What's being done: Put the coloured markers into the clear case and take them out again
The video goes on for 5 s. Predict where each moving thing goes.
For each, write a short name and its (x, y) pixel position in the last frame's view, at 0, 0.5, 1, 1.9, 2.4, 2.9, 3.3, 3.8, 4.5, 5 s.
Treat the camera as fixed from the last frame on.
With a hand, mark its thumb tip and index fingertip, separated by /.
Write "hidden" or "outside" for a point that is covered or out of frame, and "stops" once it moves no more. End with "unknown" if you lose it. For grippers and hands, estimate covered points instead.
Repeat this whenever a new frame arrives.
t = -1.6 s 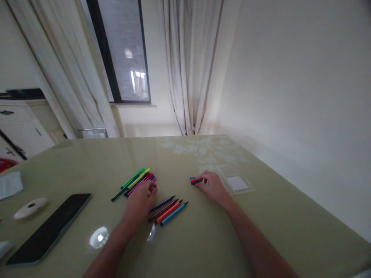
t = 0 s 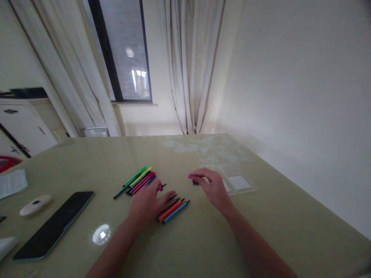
red marker: (144, 183) (144, 183) (144, 183) (144, 183) (144, 183) (144, 183) (149, 183) (176, 187) (157, 186) (158, 196)
dark blue marker: (150, 181) (150, 181) (150, 181) (176, 188) (158, 184) (163, 196) (160, 198) stops
pink marker: (160, 187) (159, 192) (164, 198) (162, 200) stops
pink cap: (191, 176) (198, 172) (196, 186) (196, 184) stops
dark blue cap: (154, 178) (154, 178) (154, 178) (184, 186) (198, 172) (196, 185) stops
red cap: hidden hidden hidden (153, 175) (153, 175) (153, 175) (154, 177) (184, 185) (200, 169) (195, 187)
left hand: (173, 192)/(162, 192) (162, 193)/(160, 193) (164, 192)/(162, 196) (172, 192)/(172, 193) (162, 186)/(158, 186) (158, 187)/(157, 192) (145, 185)/(144, 186) (171, 189)/(173, 190) (158, 187)/(156, 191) (144, 182)/(143, 184)
right hand: (191, 178)/(189, 178) (199, 174)/(200, 172) (196, 185)/(196, 187) (181, 189)/(179, 187) (199, 173)/(198, 170) (199, 184)/(198, 184) (197, 184)/(196, 184) (181, 187)/(179, 187) (200, 172)/(198, 169) (198, 187)/(193, 187)

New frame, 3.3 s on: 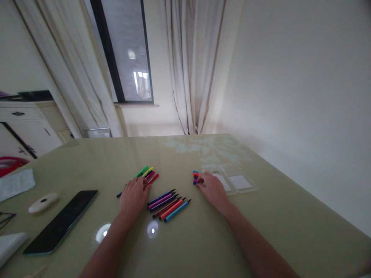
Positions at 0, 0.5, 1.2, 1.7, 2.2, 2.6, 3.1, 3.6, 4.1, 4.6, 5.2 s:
black marker: (142, 178) (142, 178) (142, 178) (142, 178) (142, 178) (142, 178) (142, 178) (142, 178) (139, 178) (166, 181) (155, 179)
magenta marker: (150, 175) (150, 175) (150, 175) (150, 175) (153, 182) (177, 185) (156, 182) (160, 190) (157, 193) stops
red marker: (151, 181) (177, 185) (159, 184) (159, 195) stops
red cap: (157, 176) (185, 184) (201, 168) (196, 186) stops
magenta cap: hidden (153, 173) (153, 173) (153, 173) (158, 178) (186, 185) (206, 167) (192, 175) (188, 174) stops
black cap: hidden hidden hidden hidden hidden (151, 173) (151, 173) (151, 173) (151, 173) (176, 177) (201, 169)
left hand: (148, 184)/(146, 185) (173, 188)/(175, 189) (160, 186)/(158, 190) (146, 182)/(145, 183) (150, 182)/(149, 184) (173, 188)/(175, 188) (154, 182)/(155, 183) (160, 185)/(161, 189) (144, 182)/(142, 182) (163, 183)/(163, 183) (154, 178)/(154, 180)
right hand: (198, 184)/(197, 183) (183, 186)/(180, 186) (202, 172)/(200, 168) (199, 186)/(195, 186) (197, 185)/(196, 184) (182, 187)/(180, 185) (206, 169)/(204, 164) (193, 174)/(191, 174) (190, 173)/(188, 172) (181, 184)/(179, 175) (201, 171)/(201, 167)

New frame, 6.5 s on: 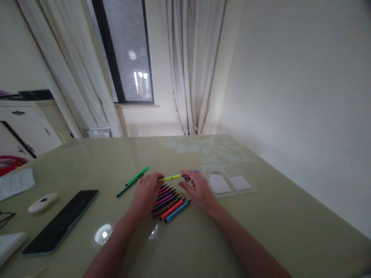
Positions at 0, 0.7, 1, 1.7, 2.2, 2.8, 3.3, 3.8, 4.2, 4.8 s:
green marker: (137, 177) (137, 177) (137, 177) (137, 177) (137, 177) (137, 177) (138, 176) (178, 181) (157, 174) (149, 185)
dark green marker: (126, 189) (126, 189) (126, 189) (137, 180) (176, 184) (141, 180) (141, 195) stops
yellow marker: (168, 178) (143, 174) (146, 182) (145, 192) stops
yellow cap: (177, 177) (200, 170) (194, 173) (187, 181) stops
dark green cap: hidden hidden hidden (143, 176) (183, 183) (203, 168) (187, 184) stops
green cap: (146, 168) (146, 168) (146, 168) (146, 168) (146, 168) (146, 168) (146, 168) (185, 178) (205, 165) (197, 178)
left hand: (160, 181)/(162, 180) (146, 176)/(146, 182) (148, 181)/(149, 182) (135, 182)/(133, 182) (172, 188)/(175, 186) (145, 178)/(145, 180) (136, 178)/(136, 177) (165, 180)/(165, 180) (154, 175)/(155, 178) (146, 181)/(145, 185)
right hand: (181, 181)/(180, 174) (200, 170)/(198, 167) (194, 175)/(192, 172) (189, 180)/(186, 179) (180, 184)/(177, 183) (204, 172)/(202, 167) (192, 185)/(185, 183) (185, 179)/(182, 173) (203, 168)/(201, 164) (196, 178)/(195, 175)

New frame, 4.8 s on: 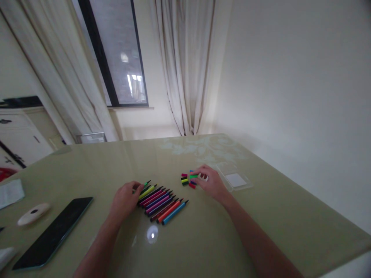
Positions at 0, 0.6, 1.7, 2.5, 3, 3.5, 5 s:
green marker: (144, 188) (140, 176) stops
dark green marker: (134, 199) (134, 199) (134, 199) (134, 199) (137, 188) (138, 181) (165, 172)
black marker: (151, 195) (144, 201) (148, 183) stops
magenta marker: (152, 197) (145, 203) (149, 185) stops
orange marker: (169, 211) (179, 202) (160, 194) (160, 194) (160, 194) (160, 194) hidden
light blue marker: (175, 212) (183, 206) (164, 194) stops
green cap: (193, 178) (188, 186) (189, 186) hidden hidden hidden hidden
left hand: (142, 184)/(142, 188) (189, 205)/(168, 184) (139, 181)/(136, 177) (165, 193)/(166, 193) (143, 185)/(145, 186) (132, 183)/(134, 183) (164, 189)/(167, 188)
right hand: (192, 178)/(191, 175) (189, 187)/(191, 185) (190, 188)/(190, 186) (188, 184)/(185, 182) (187, 188)/(183, 187) (186, 188)/(182, 186) (183, 185)/(180, 183)

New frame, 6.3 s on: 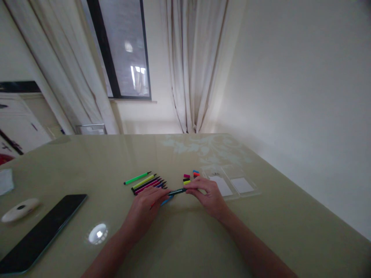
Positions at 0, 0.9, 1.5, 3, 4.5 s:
dark green marker: (174, 192) (175, 193) (175, 194) (190, 231) (190, 231)
yellow marker: (144, 181) (144, 181) (144, 181) (145, 181) (185, 204)
yellow cap: (187, 182) (187, 182) (187, 182) (185, 185) (197, 197)
dark green cap: (183, 190) (183, 191) (183, 191) (207, 224) (207, 224)
left hand: (167, 194)/(171, 192) (168, 196)/(172, 192) (169, 197)/(172, 193) (137, 184)/(138, 187) (178, 208)/(179, 207)
right hand: (186, 190)/(183, 187) (186, 192)/(183, 187) (186, 193)/(183, 188) (187, 186)/(185, 184) (198, 174)/(193, 175)

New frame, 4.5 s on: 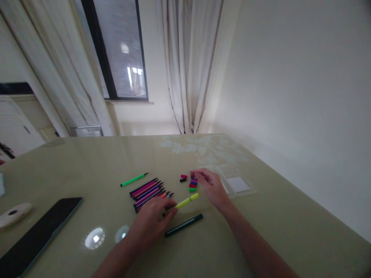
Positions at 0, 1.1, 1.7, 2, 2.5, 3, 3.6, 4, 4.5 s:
green marker: (134, 180) (134, 180) (135, 180) (137, 181) (170, 185) (169, 184) (173, 190) (177, 193) (189, 216)
yellow marker: (182, 204) (185, 225) stops
yellow cap: (194, 197) (200, 219) stops
green cap: (192, 190) (192, 190) (191, 192) (191, 192) (190, 182) (189, 183) (185, 188) (188, 188) (201, 213)
left hand: (175, 208)/(177, 208) (162, 198)/(159, 200) (130, 183)/(131, 181) (127, 183)/(128, 184) (159, 186)/(157, 186) (158, 185)/(156, 185) (165, 192)/(164, 189) (171, 198)/(173, 196) (177, 211)/(177, 212)
right hand: (195, 174)/(190, 175) (193, 185)/(193, 186) (192, 193)/(192, 192) (192, 193)/(191, 191) (190, 183)/(190, 182) (189, 184)/(189, 182) (187, 187)/(186, 186) (189, 185)/(189, 186) (193, 187)/(193, 187)

